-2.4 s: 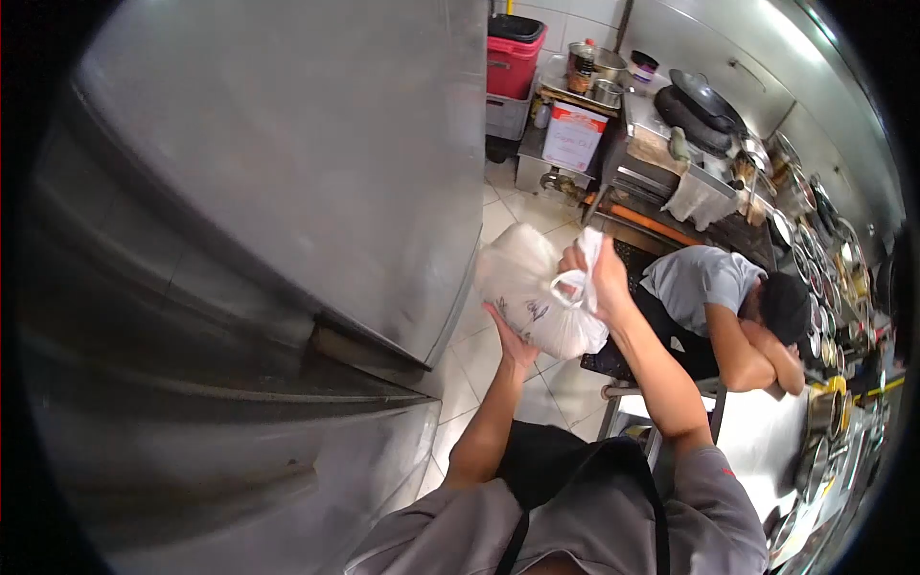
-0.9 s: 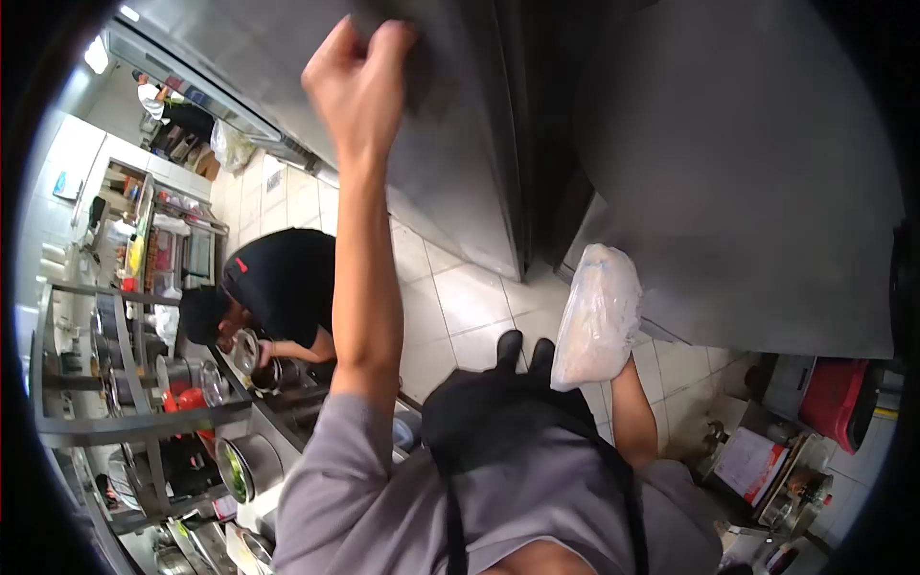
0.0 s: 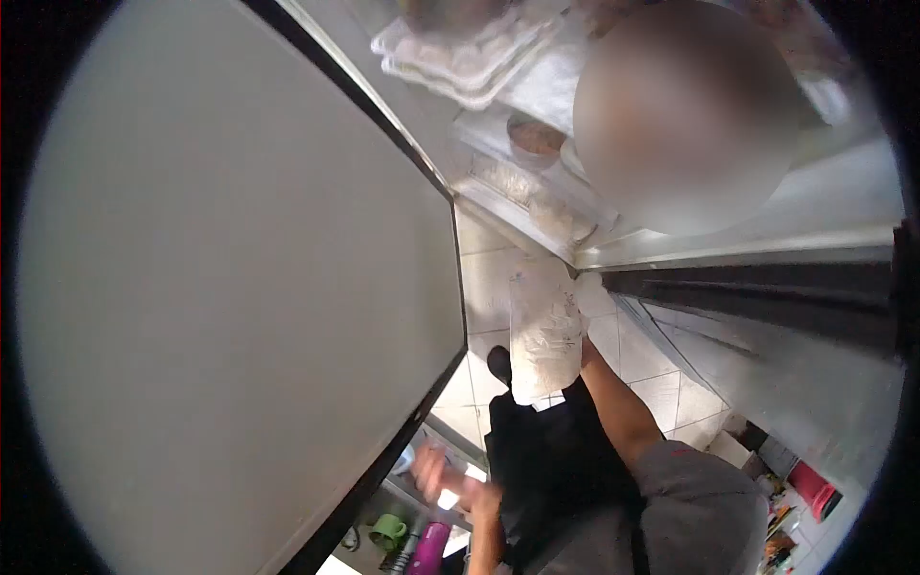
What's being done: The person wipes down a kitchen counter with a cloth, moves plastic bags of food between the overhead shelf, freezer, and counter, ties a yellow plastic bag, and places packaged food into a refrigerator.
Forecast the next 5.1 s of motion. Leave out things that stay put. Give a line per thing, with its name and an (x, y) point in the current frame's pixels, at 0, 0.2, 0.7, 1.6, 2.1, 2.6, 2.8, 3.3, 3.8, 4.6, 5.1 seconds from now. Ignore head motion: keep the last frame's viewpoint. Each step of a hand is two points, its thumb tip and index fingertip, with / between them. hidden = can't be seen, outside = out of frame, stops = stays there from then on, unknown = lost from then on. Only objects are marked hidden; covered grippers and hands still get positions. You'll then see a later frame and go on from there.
white knotted plastic bag with writing: (546, 331) (523, 340) (508, 343) (501, 344) (537, 281) (591, 227) (589, 219) (579, 222) (573, 218) (579, 226) (579, 226)
stainless steel freezer door: (244, 287) (244, 287) (244, 287) (244, 287) (244, 287) (244, 287) (244, 287) (244, 287) (244, 287) (244, 287) (318, 326)
translucent plastic bag of frozen food: (558, 218) (558, 218) (558, 218) (525, 270) (501, 281) (501, 281) (501, 281) (501, 281) (501, 281) (502, 315) (552, 321)
left hand: (433, 467)/(407, 449) (459, 327)/(491, 308) (465, 331)/(486, 320) (468, 333)/(483, 327) (511, 265)/(523, 268) (589, 222)/(582, 205) (581, 224)/(579, 206) (579, 236)/(565, 213) (565, 242)/(558, 232) (467, 408)/(459, 404) (397, 489)/(388, 486)
right hand: (560, 298)/(550, 297) (546, 314)/(544, 315) (570, 187)/(579, 180) (531, 298)/(534, 296) (568, 300)/(549, 295) (593, 223)/(600, 224) (584, 216)/(591, 216) (584, 213)/(597, 210) (568, 206)/(587, 200) (505, 328)/(506, 317) (553, 346)/(547, 338)

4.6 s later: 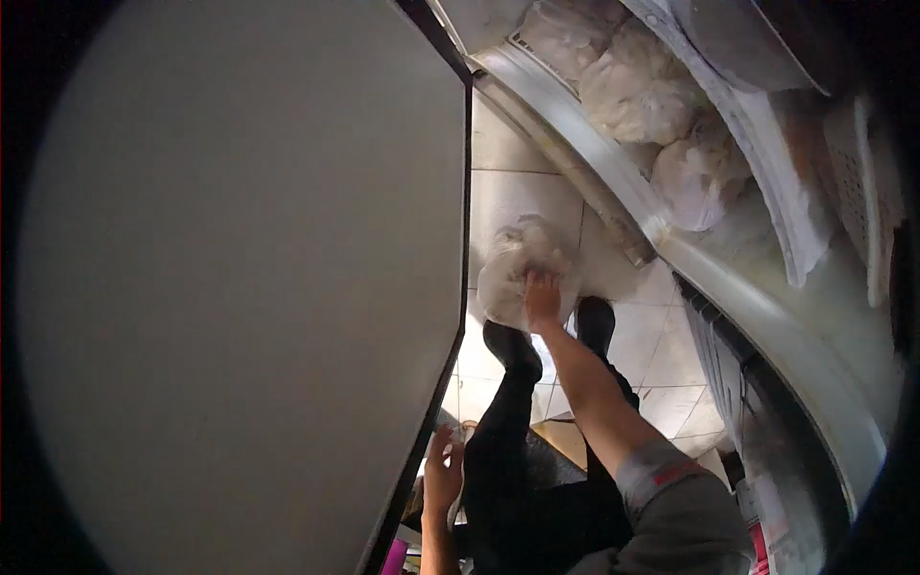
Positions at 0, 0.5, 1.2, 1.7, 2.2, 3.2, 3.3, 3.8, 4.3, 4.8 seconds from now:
stainless steel freezer door: (252, 287) (118, 421) hidden hidden hidden hidden hidden hidden hidden hidden
translucent plastic bag of frozen food: (523, 276) (615, 343) (645, 525) outside hidden hidden hidden hidden hidden hidden
left hand: (450, 449)/(439, 434) outside outside outside/(432, 559) (269, 502)/(309, 466) unknown
right hand: (525, 296)/(529, 279) (602, 376)/(597, 359) (642, 499)/(629, 474) (599, 551)/(577, 513) outside unknown

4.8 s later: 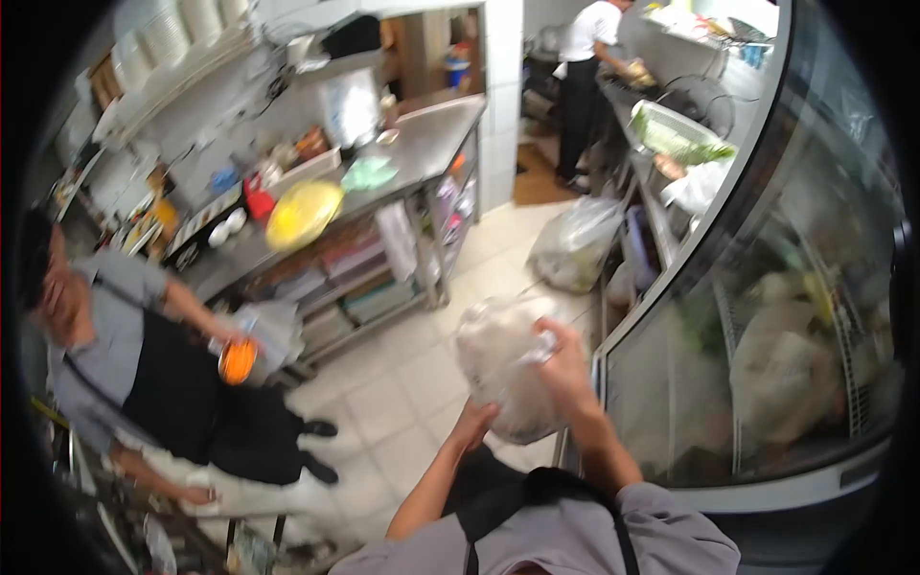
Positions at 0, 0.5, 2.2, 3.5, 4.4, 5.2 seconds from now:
translucent plastic bag of frozen food: (515, 367) (509, 136) (625, 37) (689, 24) stops
left hand: (497, 404)/(494, 382) (470, 173)/(500, 180) (606, 37)/(613, 31) (680, 15)/(684, 11) (593, 101)/(596, 105) (666, 132)/(675, 136)
right hand: (531, 352)/(531, 344) (498, 115)/(493, 97) (638, 45)/(640, 46) (691, 18)/(698, 19) (547, 133)/(546, 140) (518, 129)/(515, 136)

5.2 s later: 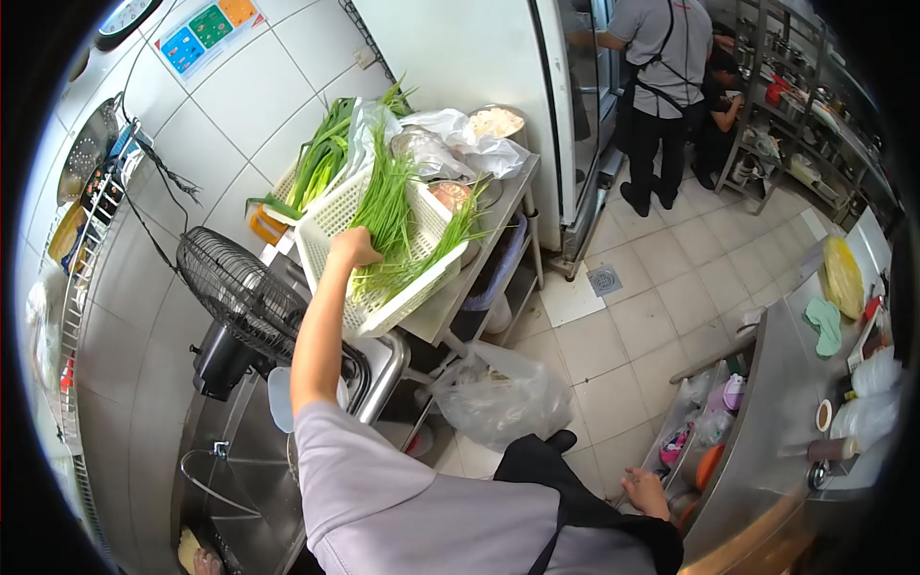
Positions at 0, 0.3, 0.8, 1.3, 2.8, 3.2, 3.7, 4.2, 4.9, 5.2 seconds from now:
light green cloth: (824, 325) (824, 325) (824, 325) (824, 325) (770, 572) outside outside (708, 522) (725, 515) (721, 506)
left hand: (380, 259)/(369, 250) (374, 247)/(367, 237) (392, 201)/(390, 175) (702, 143)/(697, 137) (794, 359)/(794, 367) (791, 404)/(791, 415) (761, 452)/(755, 466) (682, 533)/(682, 549) (721, 520)/(715, 532) (736, 514)/(723, 522)
right hand: (624, 482)/(630, 471) (629, 444)/(634, 432) (655, 419)/(660, 409) (741, 337)/(737, 342) (780, 560)/(777, 572) outside outside (710, 549)/(709, 562) (727, 537)/(717, 540) (730, 504)/(728, 514)

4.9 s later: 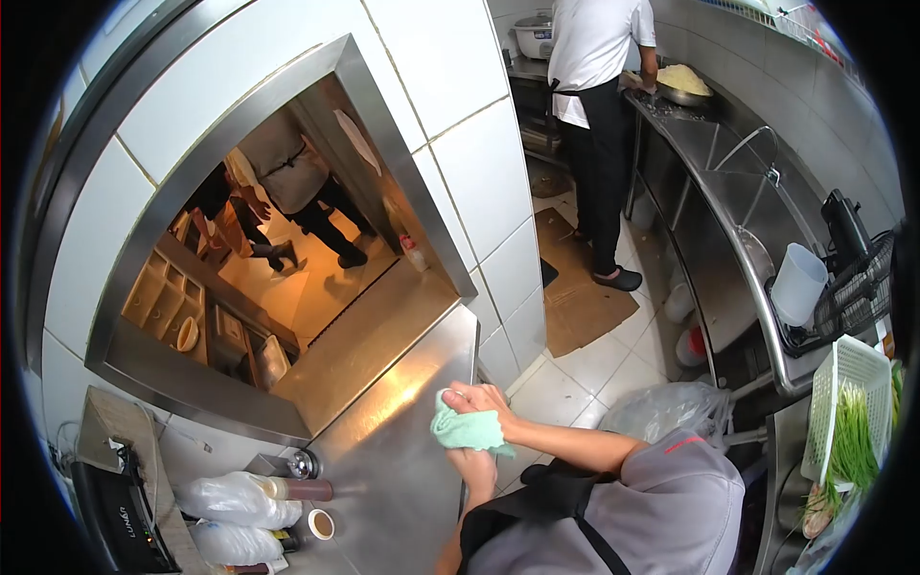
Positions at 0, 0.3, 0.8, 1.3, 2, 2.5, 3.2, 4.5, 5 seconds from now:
light green cloth: (469, 428) (472, 435) outside outside outside outside stops
left hand: (477, 422)/(468, 409) (452, 431)/(455, 420) outside outside outside outside outside outside outside
right hand: (446, 405)/(451, 401) (448, 440)/(437, 428) outside outside outside outside outside outside outside

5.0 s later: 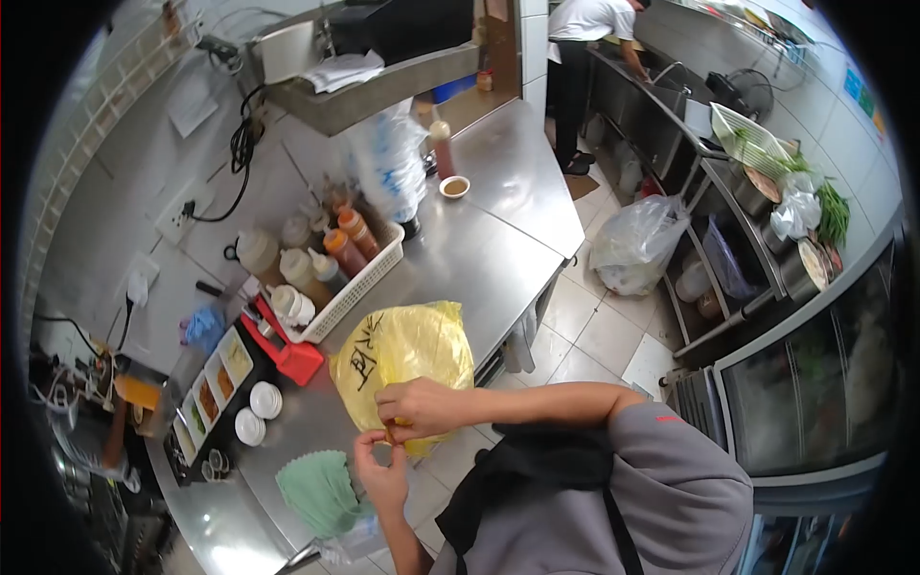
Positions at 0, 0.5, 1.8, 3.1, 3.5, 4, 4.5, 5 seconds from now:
yellow plastic bag of food: (404, 367) (405, 365) (399, 370) (432, 354) (447, 356) (443, 354) (455, 357) (450, 363)
left hand: (398, 443)/(381, 435) (373, 429)/(362, 419) (383, 408)/(381, 404) (443, 399)/(442, 395) (506, 438)/(509, 432) (498, 415)/(504, 399) (379, 346)/(367, 338) (360, 348)/(371, 352)
right hand: (396, 432)/(397, 420) (386, 433)/(380, 423) (396, 380)/(396, 381) (508, 415)/(501, 410) (514, 387)/(513, 372) (499, 409)/(494, 402) (491, 364)/(505, 336) (478, 358)/(479, 356)

